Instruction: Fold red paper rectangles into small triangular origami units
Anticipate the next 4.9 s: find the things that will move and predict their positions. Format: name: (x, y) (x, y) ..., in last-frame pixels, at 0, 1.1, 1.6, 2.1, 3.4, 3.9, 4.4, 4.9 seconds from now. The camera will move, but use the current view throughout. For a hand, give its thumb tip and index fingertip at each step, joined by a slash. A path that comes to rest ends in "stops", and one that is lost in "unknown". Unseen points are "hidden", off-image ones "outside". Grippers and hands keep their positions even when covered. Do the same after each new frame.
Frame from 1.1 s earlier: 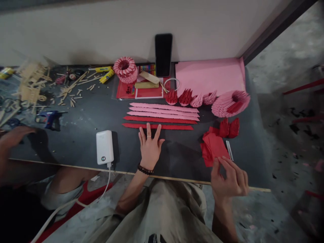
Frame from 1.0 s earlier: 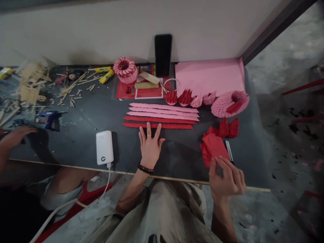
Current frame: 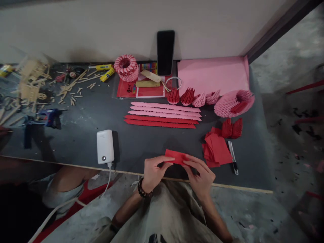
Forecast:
left hand: (172, 161)/(175, 160) (171, 158)/(171, 155) (171, 159)/(171, 163) (170, 162)/(169, 168) (172, 169)/(175, 161) (173, 165)/(172, 166) (172, 159)/(168, 160) (171, 159)/(167, 159)
right hand: (185, 165)/(184, 162) (186, 158)/(191, 153) (186, 159)/(194, 154) (178, 162)/(191, 148) (177, 164)/(177, 169) (174, 167)/(172, 167) (174, 165)/(172, 168) (173, 163)/(172, 166)

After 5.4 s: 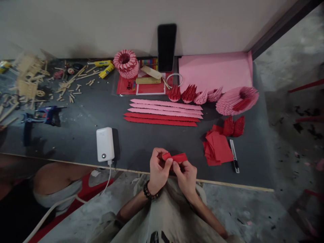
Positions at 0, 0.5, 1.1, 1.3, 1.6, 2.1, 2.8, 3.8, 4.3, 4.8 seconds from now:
red paper rectangle folded into a triangular unit: (175, 157) (175, 156) (180, 162) (178, 160) (178, 158) (177, 157) (177, 159) (177, 166) (174, 158) (172, 160)
left hand: (173, 157)/(167, 153) (171, 157)/(170, 161) (177, 161)/(174, 166) (177, 161)/(174, 166) (176, 161)/(174, 166) (177, 162)/(174, 165) (174, 161)/(177, 162) (174, 163)/(182, 164) (173, 158)/(167, 163) (173, 158)/(174, 159)
right hand: (174, 162)/(173, 165) (176, 165)/(177, 160) (184, 164)/(180, 164) (182, 164)/(181, 164) (181, 160)/(181, 160) (180, 159)/(181, 158) (176, 161)/(179, 153) (180, 162)/(180, 165) (177, 165)/(178, 164) (178, 162)/(176, 164)

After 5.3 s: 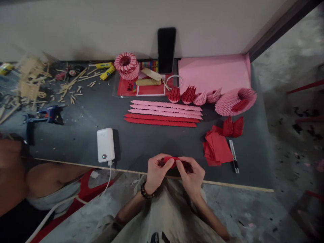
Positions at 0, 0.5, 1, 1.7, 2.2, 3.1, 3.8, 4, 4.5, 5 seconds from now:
right hand: (179, 162)/(179, 160) (181, 168)/(175, 165) (178, 166)/(175, 162) (177, 165)/(176, 163) (180, 164)/(178, 163) (178, 166)/(177, 167) (176, 166)/(176, 163) (178, 166)/(175, 164) (179, 172)/(173, 169) (179, 164)/(178, 163)

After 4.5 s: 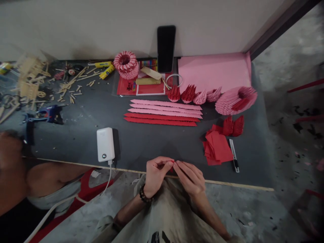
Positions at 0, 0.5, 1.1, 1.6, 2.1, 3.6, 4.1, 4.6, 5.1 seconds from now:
red paper rectangle folded into a triangular unit: (173, 163) (173, 162) (175, 161) (174, 164) (173, 163) (176, 165) (176, 161) (186, 156) (185, 154)
left hand: (173, 162)/(173, 161) (174, 163)/(175, 160) (175, 162)/(175, 162) (172, 162)/(173, 162) (173, 165)/(173, 162) (176, 167)/(177, 164) (170, 160)/(177, 162) (178, 129)/(181, 122) (174, 122)/(177, 118)
right hand: (179, 171)/(173, 169) (179, 163)/(178, 162) (178, 163)/(177, 159) (178, 163)/(177, 161) (178, 170)/(173, 169) (180, 168)/(177, 166) (178, 164)/(178, 161) (189, 158)/(186, 155) (188, 158)/(186, 153)

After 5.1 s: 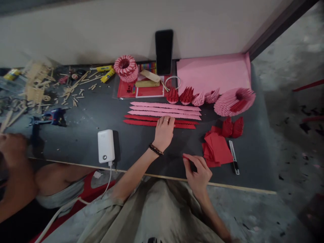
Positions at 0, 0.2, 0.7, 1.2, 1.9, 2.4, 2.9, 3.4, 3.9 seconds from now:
red paper rectangle folded into a triangular unit: (184, 156) (184, 156) (185, 156) (198, 158) (192, 158) (189, 158) stops
longer red strip of nested origami units: (161, 119) (161, 120) (163, 121) (155, 146) (153, 141) stops
left hand: (173, 124)/(176, 120) (172, 125)/(176, 121) (168, 124)/(177, 120) (171, 153)/(174, 154) (176, 154)/(185, 152) (180, 155)/(187, 155) stops
right hand: (187, 160)/(185, 155) (188, 160)/(185, 155) (187, 159)/(185, 154) (200, 162)/(200, 158) (195, 159)/(192, 158) (193, 160)/(190, 158) (193, 159)/(190, 157) (192, 161)/(189, 158) (192, 161)/(188, 158)

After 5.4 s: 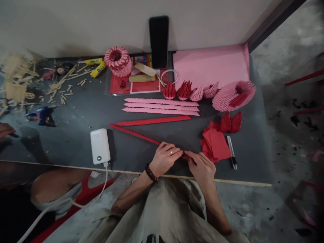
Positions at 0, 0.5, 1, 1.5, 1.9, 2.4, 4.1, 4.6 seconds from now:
left hand: (180, 154)/(184, 153) (179, 153)/(184, 151) (181, 153)/(184, 153) (180, 153)/(185, 152) (180, 152)/(184, 152) (182, 150)/(185, 147) (173, 161)/(174, 161) (173, 158)/(169, 150)
right hand: (189, 156)/(185, 153) (190, 158)/(188, 154) (190, 157)/(192, 162) (189, 156)/(193, 163) (189, 156)/(193, 164) (190, 153)/(193, 158) (187, 162)/(184, 161) (187, 160)/(192, 154)

